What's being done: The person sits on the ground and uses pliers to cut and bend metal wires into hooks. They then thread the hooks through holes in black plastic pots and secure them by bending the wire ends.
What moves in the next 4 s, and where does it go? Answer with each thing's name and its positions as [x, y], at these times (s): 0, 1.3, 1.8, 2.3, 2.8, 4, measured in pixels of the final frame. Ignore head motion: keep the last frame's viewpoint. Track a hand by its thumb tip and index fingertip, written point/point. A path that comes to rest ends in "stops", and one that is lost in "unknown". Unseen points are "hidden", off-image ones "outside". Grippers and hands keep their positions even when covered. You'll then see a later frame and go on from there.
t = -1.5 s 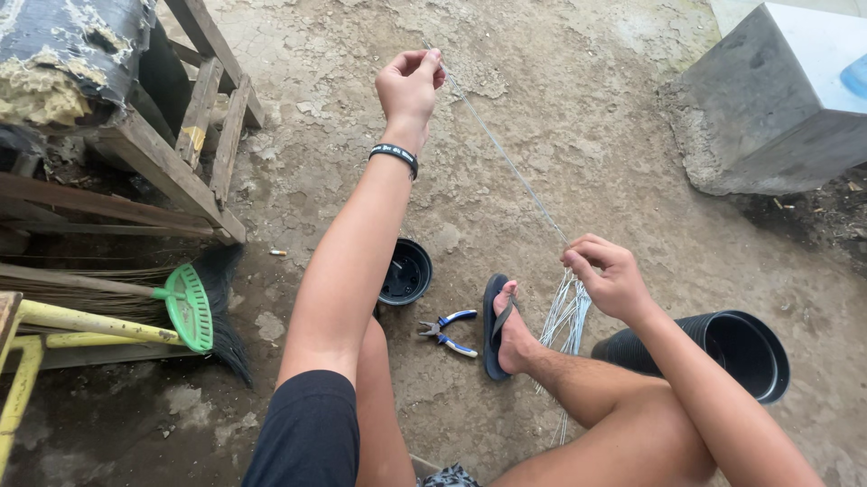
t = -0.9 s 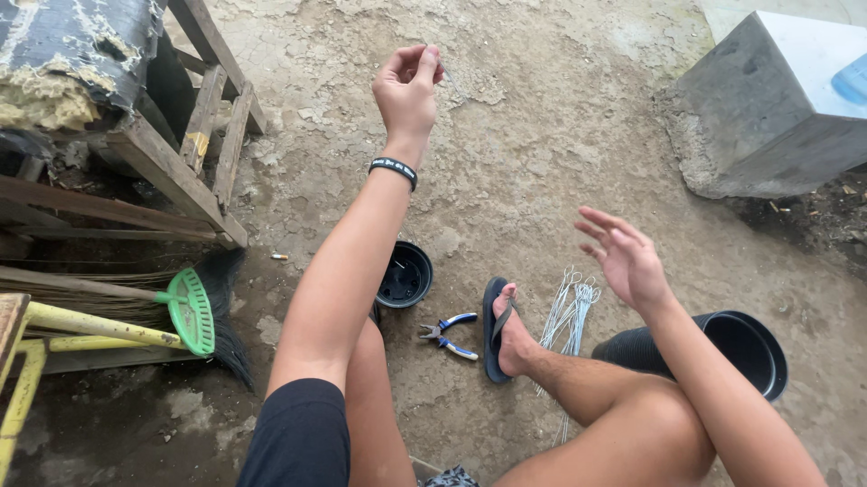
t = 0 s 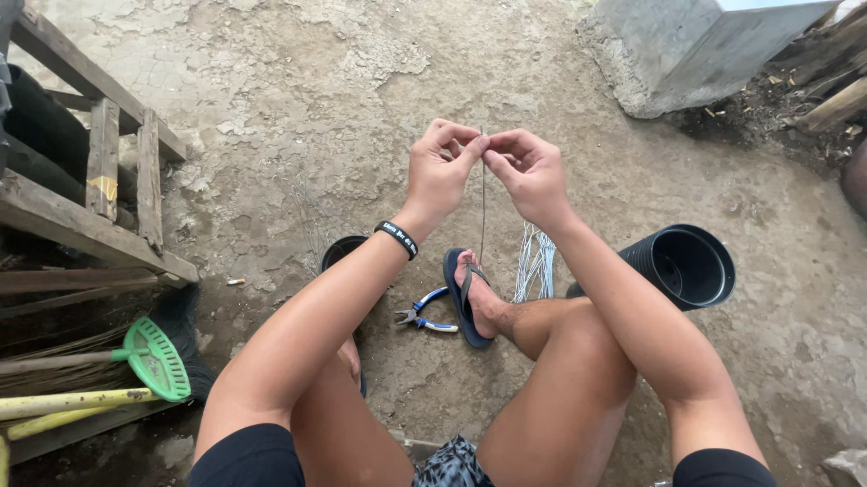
three-strand wire hanger: [484, 196] [509, 195] [512, 199] [501, 207] [516, 219] [505, 200]
left hand: [484, 141]/[481, 141] [488, 121]/[484, 123] [488, 116]/[485, 119] [493, 122]/[493, 117] [486, 124]/[485, 119] [488, 110]/[488, 105]
right hand: [489, 155]/[486, 144] [492, 135]/[485, 131] [490, 131]/[484, 128] [491, 126]/[483, 126] [488, 131]/[480, 134] [490, 118]/[483, 119]

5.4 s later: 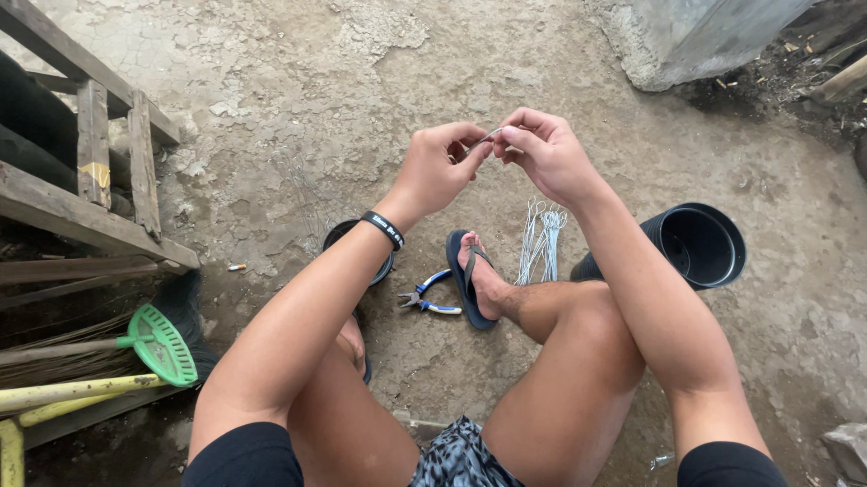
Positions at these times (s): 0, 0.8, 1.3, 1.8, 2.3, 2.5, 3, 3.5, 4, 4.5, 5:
three-strand wire hanger: [488, 138] [474, 141] [426, 104] [433, 107] [424, 114] [421, 104] [446, 53] [448, 40] [442, 47] [457, 49] [459, 46]
blue-handled pliers: [424, 298] [424, 298] [424, 251] [426, 251] [439, 232] [460, 162] [494, 75] [492, 90] [515, 84] [488, 88] [485, 80]
left hand: [488, 148]/[489, 143] [473, 123]/[478, 141] [417, 97]/[422, 114] [423, 101]/[426, 118] [416, 108]/[415, 122] [415, 101]/[410, 110] [443, 44]/[441, 57] [452, 35]/[448, 45] [439, 42]/[434, 53] [455, 46]/[449, 58] [459, 46]/[454, 57]
right hand: [507, 131]/[501, 138] [476, 144]/[472, 150] [436, 273]/[416, 233] [436, 252]/[425, 237] [445, 239]/[447, 216] [472, 169]/[470, 162] [497, 103]/[468, 87] [497, 109]/[473, 103] [508, 101]/[499, 114] [493, 118]/[469, 96] [486, 110]/[466, 92]

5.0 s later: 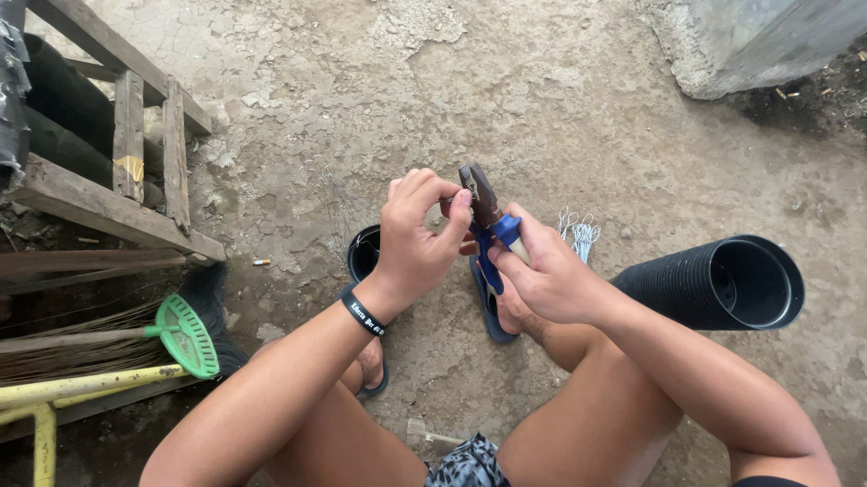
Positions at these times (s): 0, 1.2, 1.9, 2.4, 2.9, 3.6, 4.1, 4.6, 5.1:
three-strand wire hanger: [467, 195] [466, 178] [452, 176] [466, 180] [458, 186] [436, 220] [477, 278] [538, 409] outside
blue-handled pliers: [492, 223] [488, 208] [495, 187] [474, 207] [481, 205] [497, 374] stops
black plastic pot: [755, 283] [755, 283] [755, 283] [755, 283] [755, 283] [755, 283] [770, 293] [812, 318] [674, 426]
left hand: [467, 196]/[461, 204] [470, 176]/[465, 186] [451, 172]/[449, 183] [460, 179]/[455, 188] [451, 181]/[448, 190] [425, 215]/[431, 227] [487, 212]/[485, 230] [568, 334]/[556, 345] outside
right hand: [491, 249]/[473, 227] [466, 230]/[463, 231] [472, 209]/[473, 208] [464, 232]/[455, 228] [470, 231]/[468, 223] [664, 259]/[687, 250] [767, 346]/[760, 339] [835, 382]/[828, 382] outside

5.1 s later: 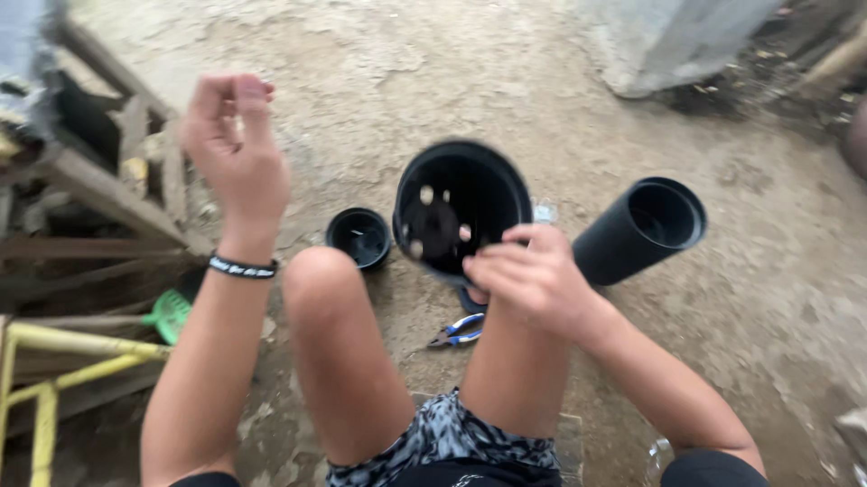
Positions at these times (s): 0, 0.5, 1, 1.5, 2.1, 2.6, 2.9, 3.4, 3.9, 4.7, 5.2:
three-strand wire hanger: [268, 115] [287, 160] [292, 159] [440, 141] [520, 185] [459, 278] [483, 304] [480, 315] [481, 316] [479, 321] [435, 289]
black plastic pot: [462, 212] [439, 259] [434, 261] [444, 273] stops
left hand: [250, 78]/[266, 103] [259, 120]/[274, 127] [260, 126]/[275, 129] [374, 282]/[392, 264] [412, 287]/[418, 250] [451, 302]/[453, 292] [474, 321]/[474, 310] [469, 326]/[464, 324] [477, 333]/[470, 316] [469, 335]/[469, 324] [413, 270]/[407, 255]
right hand: [493, 289]/[476, 270] [461, 322]/[451, 307] [418, 314]/[417, 305] [494, 167]/[451, 167] [495, 268]/[482, 273] [461, 359]/[453, 343] [489, 313]/[493, 306] [482, 308]/[487, 304] [482, 309]/[491, 299] [489, 316]/[495, 307] [480, 305]/[463, 310]

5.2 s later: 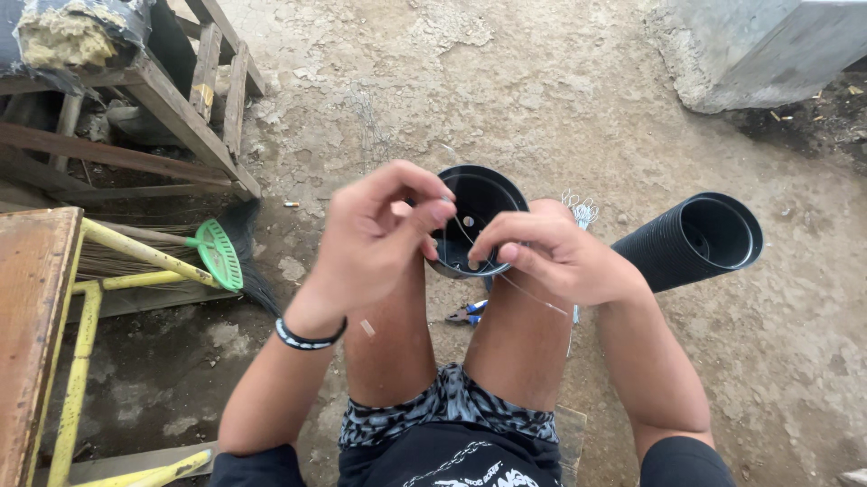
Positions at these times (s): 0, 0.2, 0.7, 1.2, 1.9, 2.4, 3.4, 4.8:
three-strand wire hanger: [463, 230] [407, 191] [375, 171] [372, 166] [389, 169] [398, 168] [432, 124] hidden
left hand: [448, 209]/[446, 195] [370, 145]/[366, 139] [291, 92]/[289, 91] [281, 72]/[284, 79] [311, 59]/[312, 63] [325, 56]/[326, 62] [374, 37]/[368, 43] [334, 27]/[353, 51]
right hand: [498, 253]/[483, 256] [515, 266]/[494, 272] [552, 285]/[534, 292] [546, 284]/[531, 293] [529, 348]/[520, 352] [505, 364]/[513, 362] [540, 252]/[536, 241] outside

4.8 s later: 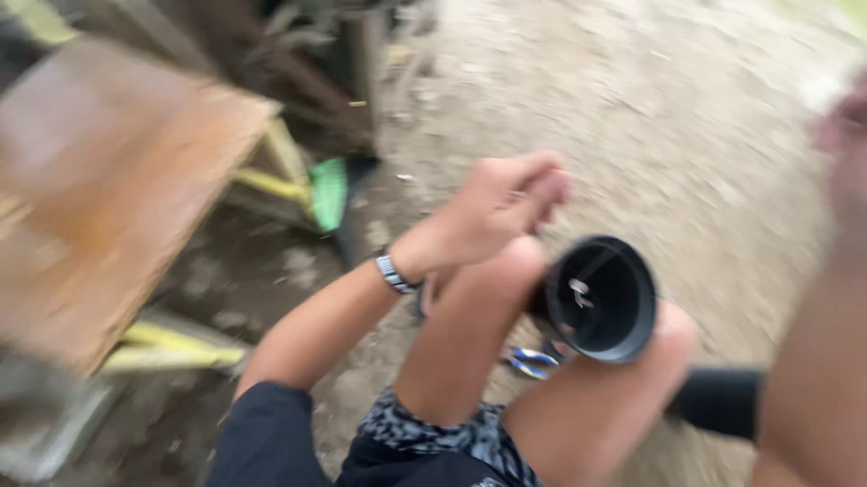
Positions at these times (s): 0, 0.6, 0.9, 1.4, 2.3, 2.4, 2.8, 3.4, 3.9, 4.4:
three-strand wire hanger: hidden [819, 221] [793, 211] [788, 198] [702, 235] [707, 241] [717, 250] [747, 227] [753, 242] [655, 238]
left hand: [564, 179]/[564, 195] [677, 197]/[661, 223] [666, 202]/[653, 225] [642, 205]/[629, 229] [564, 263]/[585, 249] [554, 279]/[589, 254] [541, 309]/[555, 300] [587, 282]/[577, 278] [599, 283]/[588, 277] [577, 272]/[572, 272]
right hand: outside/[859, 60] [775, 372]/[754, 355] [764, 417]/[747, 386] [756, 346]/[745, 337] [760, 413]/[754, 423] [762, 415]/[755, 426] [755, 453]/[747, 453] [728, 357]/[725, 354] [695, 331]/[696, 329] [695, 344]/[694, 343]

